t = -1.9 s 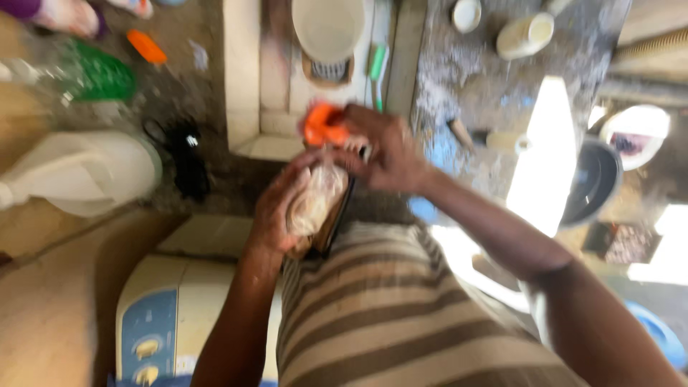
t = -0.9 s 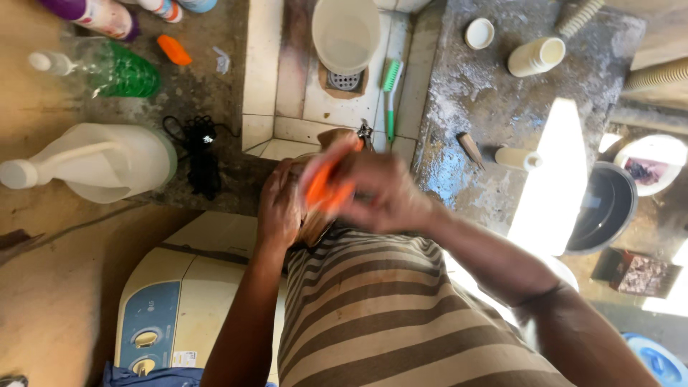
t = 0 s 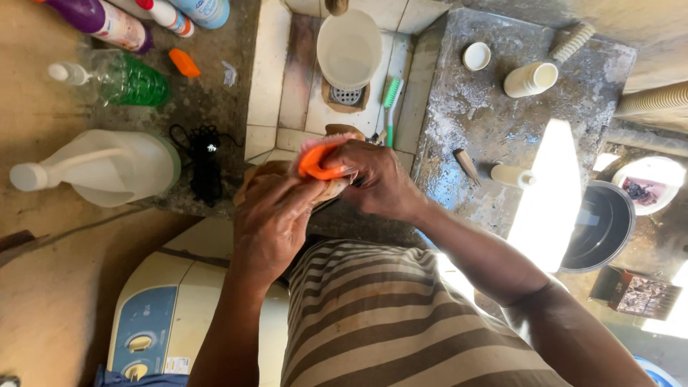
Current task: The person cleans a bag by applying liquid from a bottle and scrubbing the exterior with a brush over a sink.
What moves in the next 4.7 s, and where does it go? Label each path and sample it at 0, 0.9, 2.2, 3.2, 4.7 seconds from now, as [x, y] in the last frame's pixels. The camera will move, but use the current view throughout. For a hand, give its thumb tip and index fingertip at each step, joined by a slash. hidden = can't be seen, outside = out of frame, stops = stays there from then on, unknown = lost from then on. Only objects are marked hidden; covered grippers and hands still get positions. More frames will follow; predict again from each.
black bag with tan lining: [301, 183] [300, 217] [294, 234] [317, 203] [311, 213]
orange scrub brush with pink bristles: [323, 159] [347, 230] [322, 253] [462, 208] [462, 208]
left hand: [310, 199]/[316, 178] [305, 270]/[306, 240] [296, 284]/[300, 240] [294, 243]/[296, 207] [286, 264]/[276, 243]
right hand: [335, 185]/[320, 159] [338, 264]/[332, 246] [328, 274]/[329, 258] [377, 198]/[372, 181] [369, 158]/[373, 162]

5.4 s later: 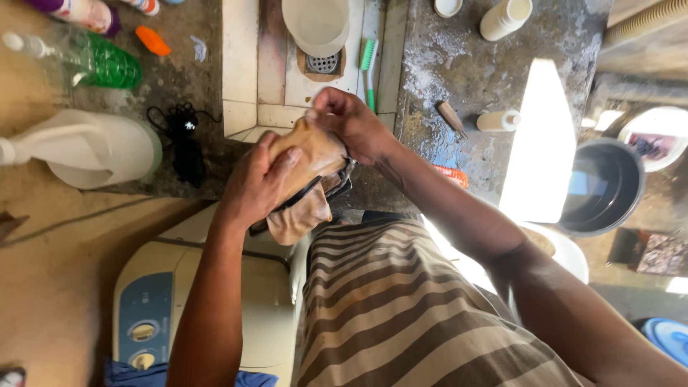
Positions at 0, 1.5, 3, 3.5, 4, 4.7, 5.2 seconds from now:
black bag with tan lining: [306, 177] [329, 143] [277, 150] [279, 150] [286, 186] [314, 152] [309, 129]
orange scrub brush with pink bristles: [448, 176] [288, 207] [308, 42] [286, 22] [258, 108] [353, 60] [312, 80]
left hand: [296, 155]/[291, 142] [284, 140]/[313, 132] [246, 115]/[276, 119] [256, 107]/[282, 106] [269, 122]/[302, 131] [298, 110]/[317, 108] [284, 121]/[277, 100]
right hand: [310, 116]/[317, 117] [320, 199]/[315, 182] [320, 46]/[313, 36] [280, 41]/[287, 39] [264, 130]/[267, 109] [342, 79]/[349, 61] [314, 113]/[316, 81]

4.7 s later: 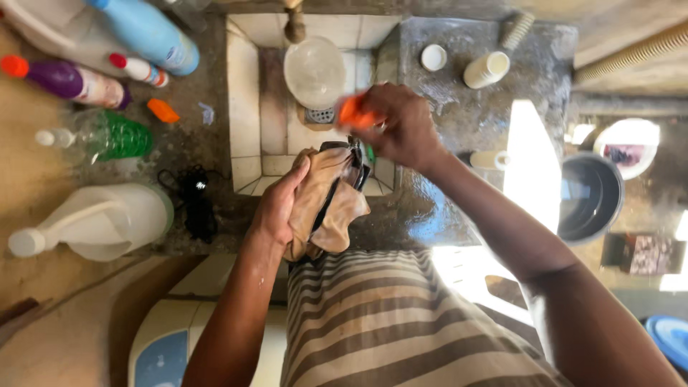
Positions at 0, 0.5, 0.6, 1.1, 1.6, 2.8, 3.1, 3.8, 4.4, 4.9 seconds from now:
black bag with tan lining: [327, 201] [327, 191] [312, 187] [323, 185] [296, 221] [315, 175] [325, 166] [338, 140] [335, 165] [317, 175]
orange scrub brush with pink bristles: [358, 114] [322, 143] [315, 136] [324, 251] [388, 159] [364, 203] [415, 201] [419, 217] stops
small white squeeze bottle: [489, 160] [489, 160] [489, 160] [489, 160] [489, 160] [489, 160] [489, 160] [489, 160] [485, 144] [406, 177]
left hand: [306, 164]/[324, 158] [302, 187]/[297, 171] [277, 188]/[258, 184] [300, 234]/[304, 226] [270, 274]/[272, 254] [300, 209]/[310, 180] [312, 206]/[313, 176] [336, 204]/[325, 146] [322, 227]/[321, 171] [306, 235]/[312, 180]
right hand: [348, 132]/[352, 114] [330, 174]/[329, 144] [325, 178]/[331, 153] [345, 285]/[333, 275] [403, 171]/[400, 165] [370, 229]/[373, 217] [413, 207]/[419, 196] [467, 165]/[499, 144] [458, 143]/[489, 118] [366, 190]/[356, 197]

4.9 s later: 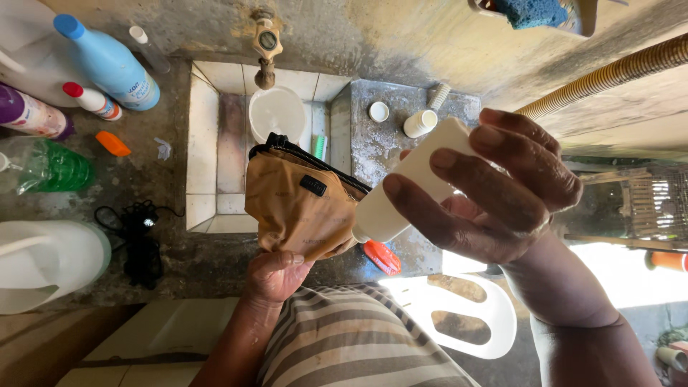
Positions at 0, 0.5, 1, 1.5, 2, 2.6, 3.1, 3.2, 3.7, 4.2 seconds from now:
black bag with tan lining: [304, 201] [300, 194] [305, 203] [287, 203] [267, 208] [241, 219] [253, 214] [246, 222] [261, 208] [263, 222]
orange scrub brush with pink bristles: [382, 257] [382, 257] [382, 257] [382, 257] [382, 257] [290, 123] [287, 152] [260, 200] [249, 228] [241, 255]
small white squeeze bottle: [414, 183] [396, 180] [406, 169] [448, 170] [444, 180] stops
left hand: [292, 260]/[299, 207] [285, 255]/[294, 200] [283, 254]/[295, 203] [288, 245]/[280, 208] [271, 258]/[248, 211] [239, 250]/[224, 223] [257, 254]/[249, 223] [263, 259]/[253, 224] [266, 266]/[257, 242] [262, 273]/[255, 243]
right hand: [384, 192]/[385, 191] [365, 195]/[364, 193] [382, 165]/[402, 143] [435, 175]/[445, 165] [410, 238]/[418, 230] [295, 134]/[300, 123] [279, 163]/[289, 152] [258, 213]/[262, 197] [251, 250]/[257, 228] [253, 263]/[251, 243]

